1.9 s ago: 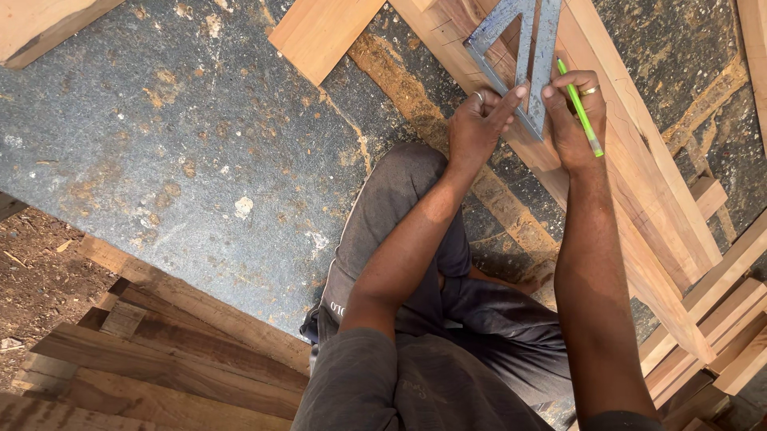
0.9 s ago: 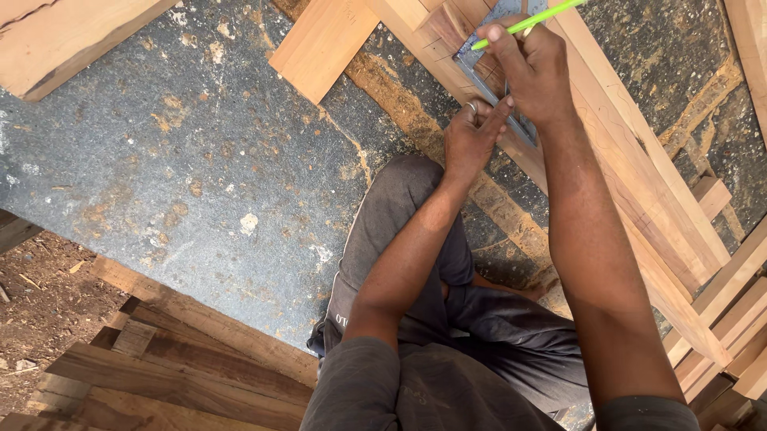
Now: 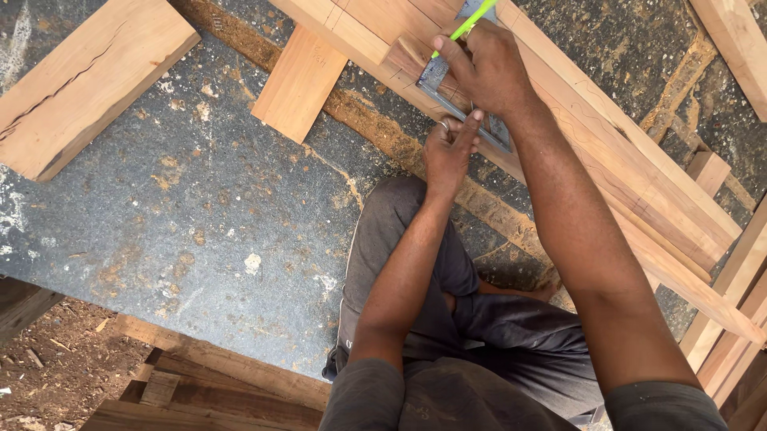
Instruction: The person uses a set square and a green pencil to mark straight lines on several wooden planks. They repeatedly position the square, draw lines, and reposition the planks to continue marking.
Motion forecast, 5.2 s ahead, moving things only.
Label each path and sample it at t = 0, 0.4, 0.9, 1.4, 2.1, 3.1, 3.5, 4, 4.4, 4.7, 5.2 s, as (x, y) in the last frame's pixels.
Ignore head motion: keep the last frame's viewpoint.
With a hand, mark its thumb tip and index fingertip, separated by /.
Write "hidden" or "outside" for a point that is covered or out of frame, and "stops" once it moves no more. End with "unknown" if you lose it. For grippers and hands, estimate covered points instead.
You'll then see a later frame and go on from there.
metal triangular set square: (461, 81) (483, 71) (495, 136) (530, 197) (708, 393) (696, 377) (699, 373) (672, 357) (636, 331) (629, 333) (658, 351)
green pencil: (467, 24) (417, 80) (636, 260) (588, 304) (599, 371) (591, 372) (608, 378) (595, 370) (581, 367) (588, 372) (603, 394)
long reddish wooden plank: (587, 204) (587, 204) (605, 250) (611, 281) (599, 275) (575, 238) (577, 197) (603, 184) (632, 93) (617, 80) (659, 74)
left hand: (477, 118)/(471, 135) (434, 145)/(439, 144) (427, 134)/(424, 144) (455, 166)/(443, 168) (573, 267)/(583, 240) (520, 228)/(539, 189) (510, 184)/(525, 131) (534, 177)/(545, 123) (560, 107)/(573, 48) (545, 97)/(552, 43) (560, 68)/(569, 46)
right hand: (435, 49)/(452, 57) (400, 105)/(401, 84) (618, 249)/(600, 254) (598, 287)/(586, 274) (616, 348)/(603, 334) (604, 345)/(593, 334) (618, 352)/(612, 341) (601, 346)/(595, 337) (582, 341)/(574, 334) (584, 352)/(578, 343) (602, 365)/(592, 356)

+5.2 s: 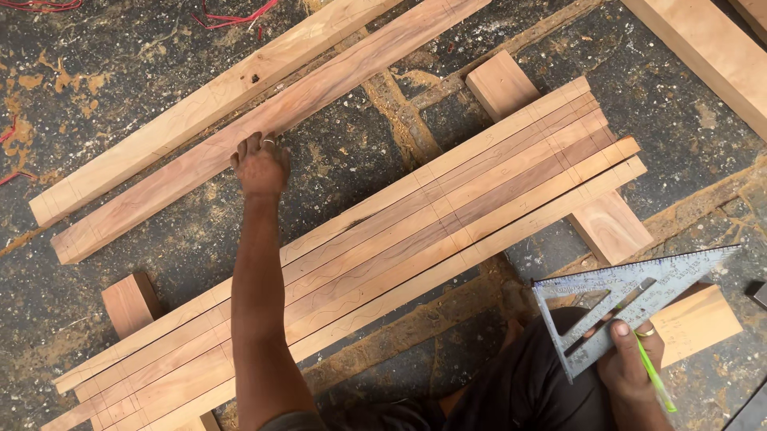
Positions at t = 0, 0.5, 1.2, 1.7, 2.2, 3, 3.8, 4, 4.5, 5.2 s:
metal triangular set square: (611, 302) (522, 328) (382, 379) (401, 410) stops
green pencil: (651, 369) (550, 343) (401, 335) (403, 294) (368, 299) (349, 281) (358, 272) (354, 267) (337, 252) (346, 255)
long reddish wooden plank: (282, 114) (248, 149) stops
long pale wooden plank: (336, 225) (336, 225) (336, 225) (336, 225) (331, 213) (315, 202) (312, 195) (317, 198) (280, 210) (282, 225)
bunch of wooden planks: (354, 269) (354, 269) (354, 269) (354, 269) (358, 258) (343, 251) (331, 267) (336, 263) (298, 272) (302, 284)
left hand: (287, 151)/(273, 133) (363, 368)/(348, 356) (342, 386)/(329, 381) (314, 323)/(297, 314) (304, 225)/(276, 229) (311, 199)/(295, 206) (311, 183)/(307, 191) (314, 184)/(299, 178) (329, 202)/(313, 194) (295, 203)/(282, 201)
right hand: (620, 327)/(606, 318) (520, 319)/(527, 321) (385, 340)/(384, 331) (389, 301)/(381, 287) (348, 309)/(357, 311) (343, 295)/(347, 301) (340, 270)/(341, 253) (336, 278)/(334, 248) (320, 265)/(326, 234) (328, 265)/(332, 235)

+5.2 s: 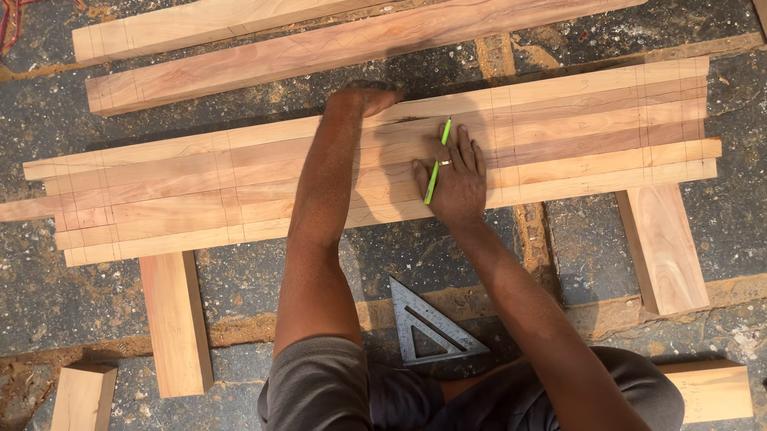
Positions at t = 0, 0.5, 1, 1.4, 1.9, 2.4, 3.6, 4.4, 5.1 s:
metal triangular set square: (427, 330) (427, 330) (427, 330) (427, 330) (427, 330) (427, 330) (427, 330) (427, 330) (432, 239)
green pencil: (437, 162) (439, 174) (441, 181) (483, 234) outside (748, 146) (762, 159) (585, 143) (614, 163)
long pale wooden plank: (378, 115) (392, 116) (412, 136) (432, 155) (442, 151) (490, 161) (453, 188) (352, 181) (401, 140)
bunch of wooden planks: (381, 174) (419, 188) (444, 221) (501, 229) (518, 220) (659, 224) (635, 262) (431, 287) (431, 287)
left hand: (404, 93)/(385, 92) (397, 91)/(366, 96) (401, 114)/(371, 117) (408, 140)/(379, 124) (424, 127)/(387, 136) (448, 134)/(419, 154) (470, 163)/(430, 132) (354, 206)/(330, 174) (421, 240)/(403, 232)
right hand: (416, 165)/(432, 135) (419, 173)/(429, 152) (424, 181)/(428, 168) (465, 225)/(473, 213) outside (759, 118)/(732, 111) outside/(760, 111) (555, 131)/(563, 127) (602, 145)/(593, 141)

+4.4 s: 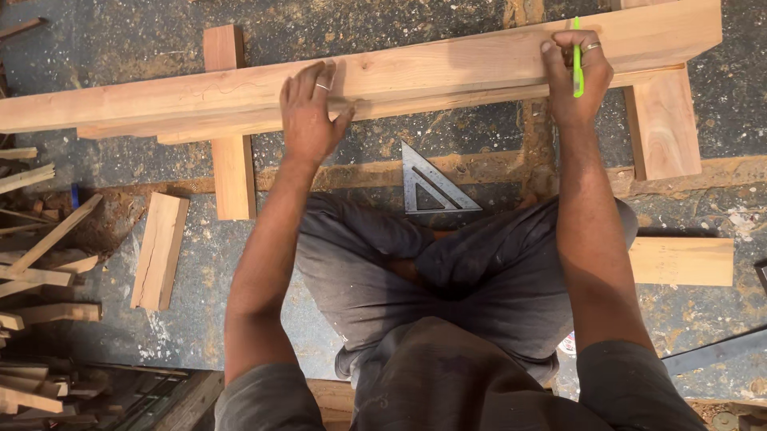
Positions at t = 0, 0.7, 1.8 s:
metal triangular set square: (430, 188) (430, 162) (402, 72)
green pencil: (576, 57) (597, 76) (522, 108)
long pale wooden plank: (348, 81) (397, 46) (341, 84)
left hand: (351, 112)/(329, 76) (421, 166)/(405, 158) (371, 43)/(367, 37)
right hand: (548, 43)/(557, 40) (586, 55)/(581, 53) (511, 88)/(487, 86)

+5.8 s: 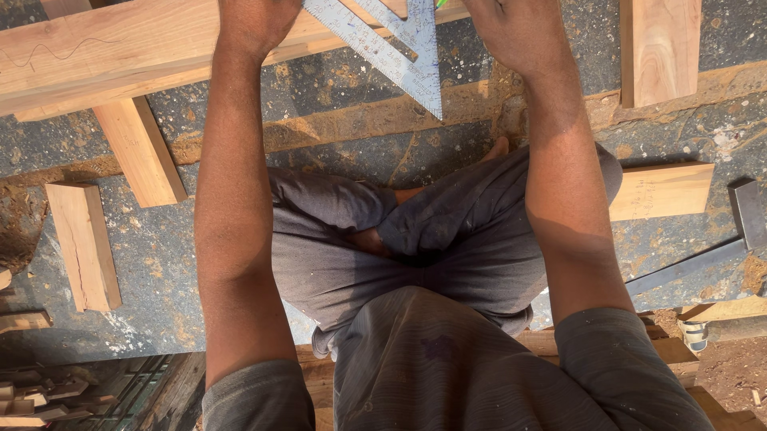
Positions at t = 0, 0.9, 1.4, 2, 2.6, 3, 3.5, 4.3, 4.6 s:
metal triangular set square: hidden (406, 29) (422, 29) (439, 23) (437, 32) (440, 27) (440, 26) (455, 23) (454, 20)
green pencil: hidden outside outside outside outside outside outside (515, 5) (510, 4)
long pale wooden plank: hidden (231, 25) (252, 35) (265, 17) (269, 30) (270, 18) (275, 22) (281, 16) (281, 15)

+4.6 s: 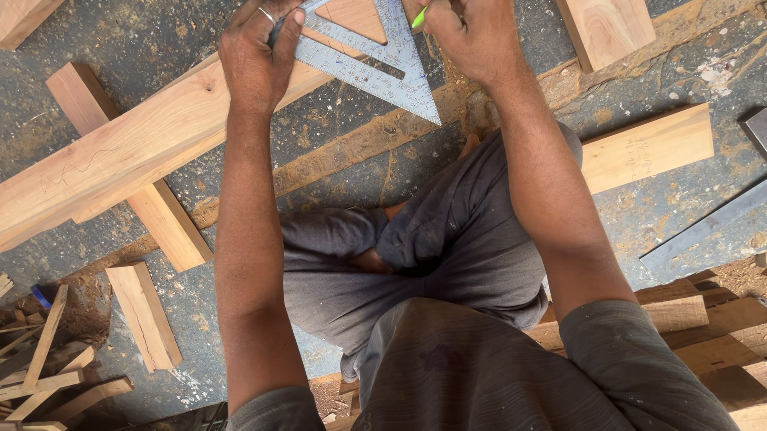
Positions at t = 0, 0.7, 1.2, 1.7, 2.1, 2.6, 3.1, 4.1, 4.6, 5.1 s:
metal triangular set square: (374, 48) (375, 45) (374, 47) (282, 79) (279, 72) (283, 61) (276, 73) (226, 116) (217, 115) (200, 114)
green pencil: (419, 18) (447, 32) (470, 44) outside outside outside outside (364, 56) (415, 9) outside
long pale wooden plank: (218, 96) (216, 101) (226, 96) (209, 112) (169, 138) (162, 128) (152, 133) (135, 155) (127, 146) (118, 153)
left hand: (301, 12)/outside (303, 14)/(298, 7) (308, 17)/(302, 10) (214, 63)/(208, 59) (210, 61)/(197, 64) (217, 55)/(202, 56) (210, 56)/(191, 61) (160, 93)/(149, 105) (150, 92)/(133, 97) (129, 103)/(109, 108)

